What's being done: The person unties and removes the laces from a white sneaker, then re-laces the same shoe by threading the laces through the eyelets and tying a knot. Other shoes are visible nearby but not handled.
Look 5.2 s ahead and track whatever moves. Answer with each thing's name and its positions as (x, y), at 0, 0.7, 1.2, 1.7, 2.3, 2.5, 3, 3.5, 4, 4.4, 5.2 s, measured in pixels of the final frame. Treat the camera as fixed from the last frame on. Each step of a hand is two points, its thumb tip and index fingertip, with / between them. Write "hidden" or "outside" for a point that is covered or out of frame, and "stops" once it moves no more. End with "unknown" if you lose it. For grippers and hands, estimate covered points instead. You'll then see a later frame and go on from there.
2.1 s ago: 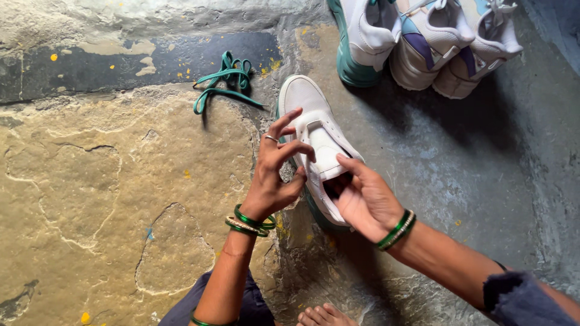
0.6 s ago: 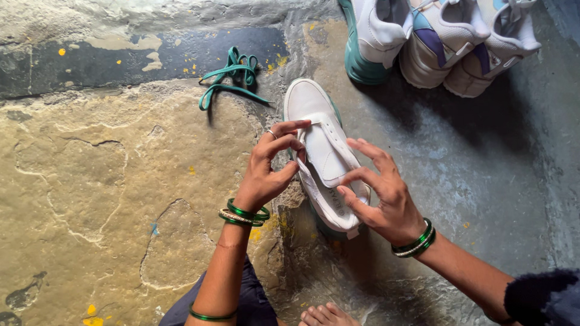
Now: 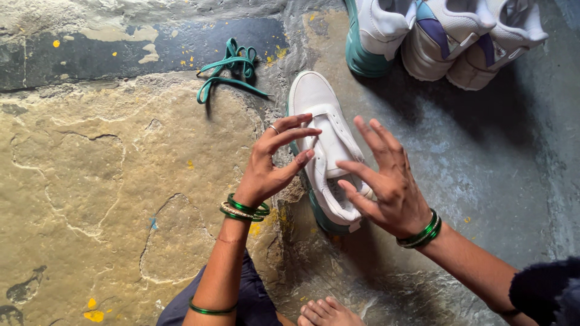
white sneaker with teal sole: (326, 152) (326, 152) (326, 155) (328, 152) (329, 108) stops
teal shoelace: (231, 69) (231, 69) (231, 69) (224, 67) (233, 75) (226, 76) (226, 73) (234, 93) (289, 171) (267, 157) (284, 175)
left hand: (314, 154)/(318, 132) (259, 137)/(252, 102) (278, 134)/(269, 109) (262, 118)/(266, 101) (325, 172)/(313, 162) (335, 187)/(311, 178) (334, 195)/(324, 182) (310, 217)/(320, 214) (309, 206)/(312, 203) (332, 209)/(328, 213) (295, 192)/(297, 197)
right hand: (341, 188)/(338, 165) (349, 206)/(339, 178) (327, 228)/(342, 206) (330, 224)/(344, 203) (340, 180)/(356, 129) (348, 186)/(341, 160) (352, 198)/(345, 189) (376, 186)/(371, 181) (476, 128)/(477, 127) (387, 196)/(379, 195) (404, 186)/(397, 180)

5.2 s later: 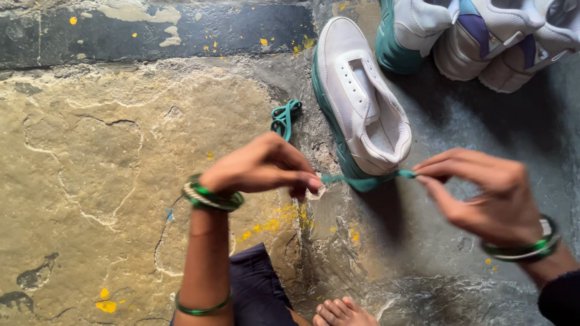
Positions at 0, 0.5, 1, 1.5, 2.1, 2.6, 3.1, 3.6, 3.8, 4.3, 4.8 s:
teal shoelace: (317, 168) (318, 171) (334, 174) (347, 207) (375, 181) (358, 184) (399, 172) (380, 169) (368, 160) (396, 149) (291, 48)
left hand: (316, 184)/(315, 189) (343, 200)/(337, 204) (306, 172)/(309, 178) (337, 189)/(336, 198) (322, 178)/(321, 188) (341, 179)/(332, 189) (314, 166)/(309, 181) (338, 174)/(335, 188) (303, 154)/(304, 167) (286, 122)/(291, 121) (110, 90)/(114, 88)
right hand: (426, 184)/(419, 177) (387, 217)/(381, 209) (440, 205)/(437, 200) (374, 216)/(366, 207) (444, 193)/(439, 187) (383, 213)/(376, 204) (452, 182)/(454, 175) (365, 198)/(357, 189) (394, 176)/(384, 168) (444, 173)/(439, 164) (412, 139)/(410, 137)

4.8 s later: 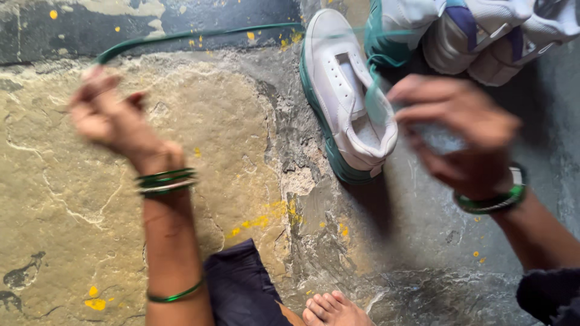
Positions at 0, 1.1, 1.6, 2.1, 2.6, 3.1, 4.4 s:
white sneaker with teal sole: (348, 95) (348, 95) (348, 95) (328, 67) (343, 174) (343, 174) (373, 189)
teal shoelace: (281, 29) (432, 52) (530, 73) (302, 28) (310, 137) (276, 100) (279, 129)
left hand: (93, 79)/(97, 77) (430, 236)/(430, 196) outside outside (427, 181)/(425, 154) (248, 128)/(241, 122) (334, 128)/(331, 109)
right hand: (409, 123)/(406, 121) (511, 166)/(500, 157) unknown

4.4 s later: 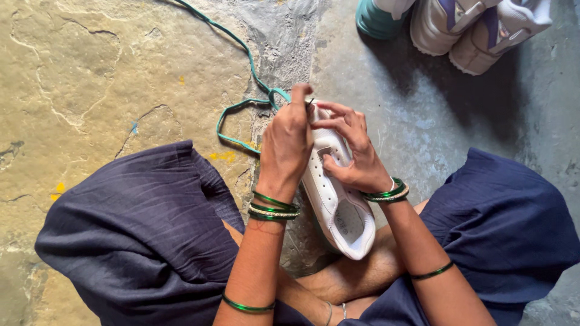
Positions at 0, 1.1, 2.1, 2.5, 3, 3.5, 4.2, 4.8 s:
white sneaker with teal sole: (335, 181) (328, 178) (329, 175) (332, 170) (328, 164) (328, 162) (326, 158) (324, 158)
teal shoelace: (254, 98) (236, 110) (242, 103) (246, 103) (248, 94) stops
left hand: (304, 109)/(305, 92) (318, 133)/(316, 121) (318, 133)/(319, 123) (322, 130)/(326, 119) (323, 133)/(330, 122) (322, 128)/(324, 117) (302, 124)/(313, 117) (299, 136)/(313, 113)
right hand: (323, 159)/(315, 125) (320, 147)/(317, 109) (315, 150)/(319, 97) (330, 139)/(350, 92) (337, 127)/(341, 97) (322, 142)/(334, 97) (344, 117)/(340, 100) (328, 122)/(326, 110)

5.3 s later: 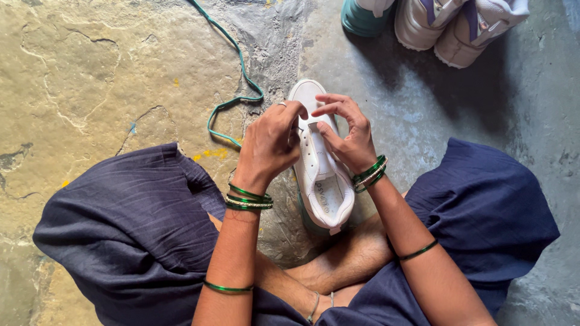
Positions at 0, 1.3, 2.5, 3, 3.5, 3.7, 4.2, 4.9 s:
left hand: (294, 135)/(301, 117) (305, 122)/(301, 120) (284, 112)/(275, 122) (293, 105)/(282, 110) (304, 128)/(302, 109) (317, 146)/(314, 130) (318, 145)/(314, 130) (319, 141)/(319, 131)
right hand: (319, 126)/(316, 117) (396, 91)/(393, 89) (332, 113)/(330, 103) (341, 109)/(342, 94) (335, 112)/(330, 104) (331, 116)/(332, 108) (326, 124)/(330, 115) (331, 123)/(339, 108)

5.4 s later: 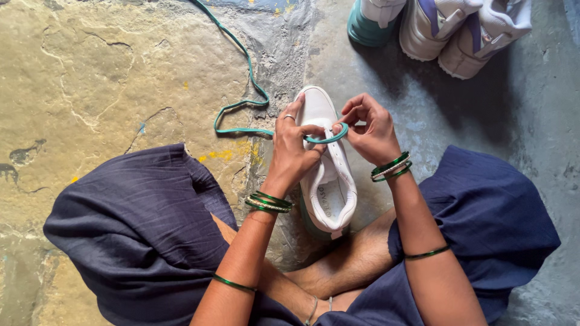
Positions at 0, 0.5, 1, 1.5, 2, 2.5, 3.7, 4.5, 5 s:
white sneaker with teal sole: (325, 161) (327, 158) (328, 158) (331, 157) (334, 107) (347, 106) (326, 46) (316, 59) (316, 57)
teal shoelace: (256, 103) (258, 102) (257, 102) (256, 102) (264, 86) (277, 82) (272, 35) (268, 15) (274, 21)
left hand: (324, 143)/(325, 134) (326, 137)/(323, 127) (321, 140)/(318, 132) (332, 153)/(330, 137) (324, 120)/(317, 104) (351, 82)/(333, 60) (310, 54)/outside (307, 65)/(291, 22) (312, 59)/(298, 29)
right hand: (334, 126)/(344, 113) (331, 122)/(342, 107) (326, 146)/(333, 95) (334, 126)/(337, 89) (351, 72)/(342, 44) (344, 75)/(343, 38) (323, 32)/(322, 28) (393, 73)/(391, 67) (379, 37)/(378, 41)

